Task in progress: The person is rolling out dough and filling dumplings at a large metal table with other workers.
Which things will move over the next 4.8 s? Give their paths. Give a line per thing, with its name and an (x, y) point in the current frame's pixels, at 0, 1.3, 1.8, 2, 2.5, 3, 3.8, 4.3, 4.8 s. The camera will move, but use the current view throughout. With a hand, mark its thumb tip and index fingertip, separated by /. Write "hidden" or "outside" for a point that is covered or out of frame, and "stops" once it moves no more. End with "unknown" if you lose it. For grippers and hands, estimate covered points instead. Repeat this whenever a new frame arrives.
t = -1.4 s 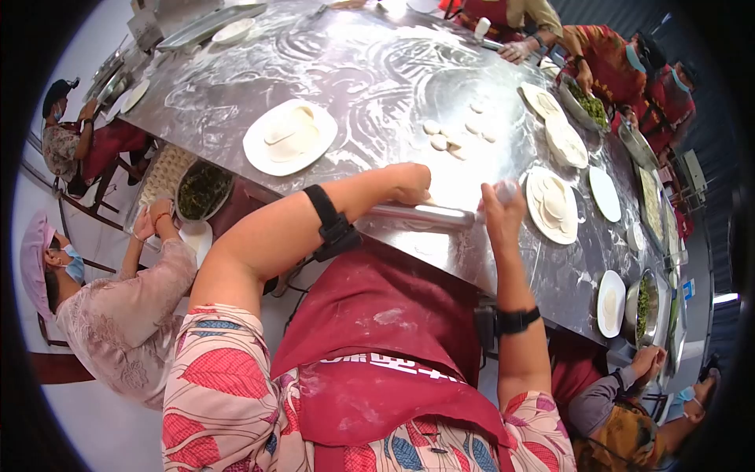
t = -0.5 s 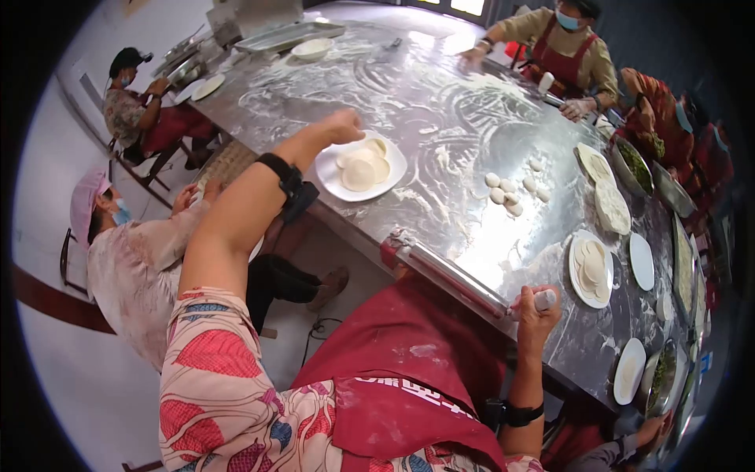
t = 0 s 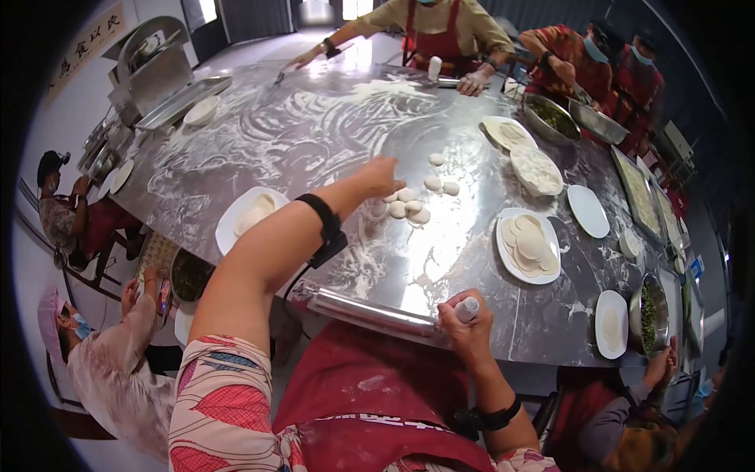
steel rolling pin with white handle: (375, 314) (387, 319) (391, 326) (387, 322) (385, 318) (385, 318) (384, 321) stops
left hand: (403, 185)/(393, 163) (414, 234)/(417, 212) (382, 290)/(385, 271) (385, 283)/(385, 268) (386, 283)/(384, 269) (386, 284)/(383, 270) (383, 283)/(381, 269) (361, 242)/(356, 237) (383, 256)/(371, 240)

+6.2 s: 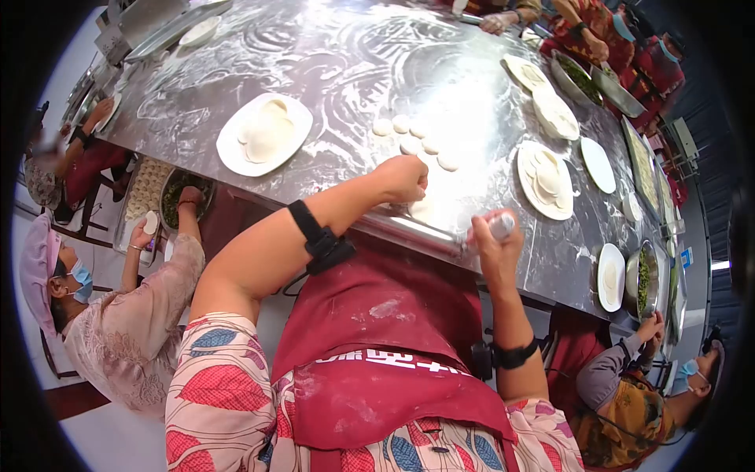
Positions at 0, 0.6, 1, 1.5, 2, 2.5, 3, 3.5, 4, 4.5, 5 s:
steel rolling pin with white handle: (409, 230) (412, 214) (413, 214) (418, 201) (417, 204) (417, 214) (415, 218) (413, 215) (394, 223) (395, 224) (412, 232)
round piece of dough: (421, 209) (425, 202) (427, 200) (430, 190) (431, 193) (435, 199) (433, 201) (429, 197) (298, 122) (277, 121) (277, 121)
round piece of dough: (417, 164) (417, 164) (417, 164) (417, 164) (417, 164) (417, 164) (417, 164) (417, 164) (417, 164) (417, 164) (420, 195)
left hand: (420, 196)/(418, 190) (419, 196)/(417, 194) (421, 196)/(418, 191) (435, 196)/(424, 190) (427, 189)/(426, 187) (431, 191)/(428, 190) (430, 197)/(428, 191) (425, 199)/(420, 190) (297, 106)/(296, 103) (383, 146)/(383, 142) (424, 190)/(427, 181)
right hand: (475, 218)/(485, 222) (479, 189)/(487, 195) (479, 190)/(486, 197) (473, 169)/(482, 174) (476, 170)/(484, 176) (478, 184)/(486, 189) (477, 194)/(487, 201) (479, 193)/(486, 195) (478, 216)/(487, 220) (477, 212)/(486, 219) (475, 220)/(485, 226)

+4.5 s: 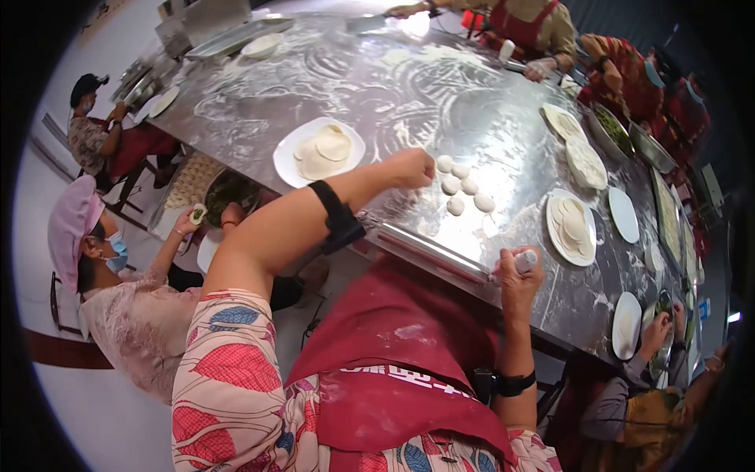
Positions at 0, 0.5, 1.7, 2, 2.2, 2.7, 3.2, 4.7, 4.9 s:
steel rolling pin with white handle: (431, 253) (444, 262) (452, 237) (446, 256) (450, 240) (449, 246) (445, 255) (441, 262) (445, 248)
round piece of dough: (455, 205) (456, 230) (463, 229) (458, 241) (464, 231) (465, 235) (461, 239) (452, 239) (450, 231)
left hand: (427, 181)/(427, 178) (459, 226)/(463, 218) (463, 227)/(462, 226) (454, 234)/(456, 229) (462, 228)/(461, 223) (464, 230)/(461, 228) (460, 231)/(459, 229) (448, 227)/(444, 222) (442, 223)/(438, 218)
right hand: (505, 250)/(512, 257) (502, 256)/(511, 263) (507, 215)/(513, 220) (505, 243)/(512, 249) (507, 217)/(514, 220) (507, 225)/(515, 230) (506, 242)/(514, 247) (499, 264)/(508, 271) (507, 233)/(514, 239)

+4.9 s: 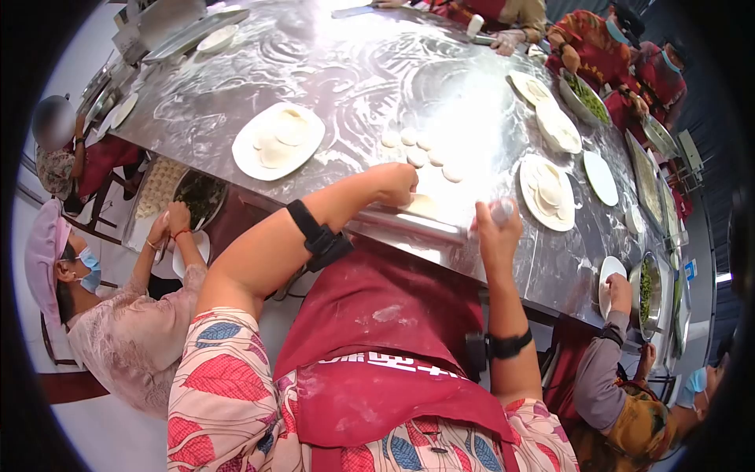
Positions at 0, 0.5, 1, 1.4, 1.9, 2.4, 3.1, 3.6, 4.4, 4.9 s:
steel rolling pin with white handle: (415, 223) (411, 238) (397, 229) (410, 232) (412, 233) stops
round piece of dough: (420, 205) (416, 206) (281, 142) stops
round piece of dough: (390, 139) (390, 139) (390, 139) (401, 151) (413, 166) (417, 212) (425, 220) (427, 219) (434, 218) (437, 219)
left hand: (410, 198)/(406, 193) (419, 197)/(414, 190) (273, 102)/(268, 104) (399, 143)/(397, 124) (415, 169)/(406, 153) (421, 203)/(424, 199) (426, 208)/(426, 203) (419, 205)/(419, 202) (428, 210)/(425, 208) (431, 213)/(425, 213)
right hand: (480, 202)/(487, 208) (478, 226)/(486, 230) (479, 222)/(487, 228) (478, 224)/(486, 229) (478, 223)/(486, 230) (480, 218)/(487, 224) (480, 221)/(487, 227) (477, 224)/(486, 229) (477, 225)/(486, 233) (480, 215)/(489, 221)

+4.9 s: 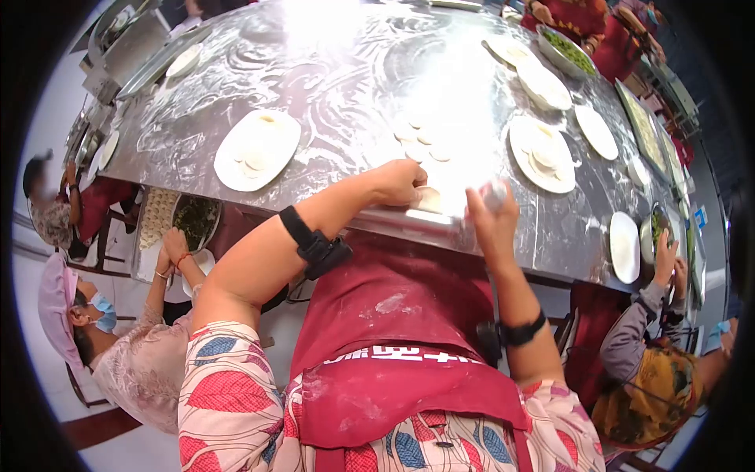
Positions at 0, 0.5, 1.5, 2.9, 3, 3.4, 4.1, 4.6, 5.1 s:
steel rolling pin with white handle: (408, 219) (411, 207) (407, 194) (392, 223) (399, 225) (409, 228) (408, 219) (409, 214) (409, 206)
round piece of dough: (427, 199) (433, 192) (423, 180) (268, 146) (260, 144) stops
round piece of dough: (440, 153) (440, 153) (440, 153) (440, 153) (440, 153) (443, 164) (417, 199) (412, 198) (417, 192)
left hand: (420, 195)/(414, 195) (425, 190)/(423, 188) (420, 179)/(418, 176) (373, 109)/(372, 98) (417, 134)/(427, 120) (443, 165)/(445, 156) (413, 188)/(415, 183) (404, 194)/(403, 192) (404, 188)/(407, 184)
right hand: (470, 189)/(480, 194) (467, 169)/(478, 174) (464, 154)/(474, 158) (469, 208)/(480, 213) (468, 209)/(479, 214) (466, 211)/(478, 216) (469, 192)/(480, 197) (470, 182)/(479, 186) (467, 169)/(478, 174)

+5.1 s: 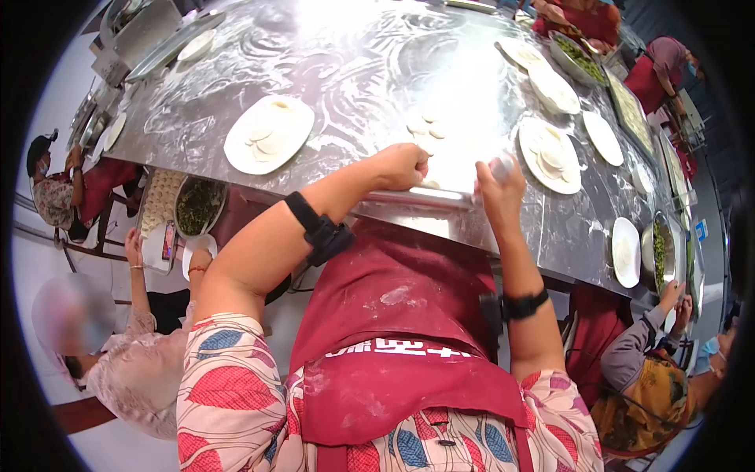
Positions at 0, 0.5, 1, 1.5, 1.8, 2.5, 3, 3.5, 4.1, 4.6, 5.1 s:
steel rolling pin with white handle: (420, 196) (418, 190) (419, 187) (419, 187) (416, 217) (416, 181) (402, 209) (401, 206) (422, 216) (421, 198) (423, 192)
round piece of dough: (428, 184) (429, 178) (432, 174) (431, 173) (427, 187) (424, 167) (393, 164) (282, 126) stops
round piece of dough: (426, 145) (426, 145) (426, 145) (426, 145) (426, 145) (426, 145) (426, 145) (426, 145) (434, 159) (425, 186) (426, 182)
left hand: (416, 179)/(418, 175) (420, 177)/(418, 173) (430, 172)/(425, 172) (429, 170)/(425, 168) (423, 178)/(421, 175) (423, 166)/(421, 166) (393, 152)/(393, 145) (309, 90)/(305, 90) (437, 160)/(438, 147) (427, 177)/(429, 174) (427, 176)/(423, 175)
right hand: (479, 163)/(490, 169) (478, 155)/(486, 160) (475, 148)/(484, 152) (474, 146)/(482, 150) (479, 197)/(488, 204) (476, 145)/(484, 150) (479, 190)/(488, 193) (483, 192)/(491, 198) (479, 196)/(491, 201) (479, 165)/(491, 167) (478, 154)/(492, 157)

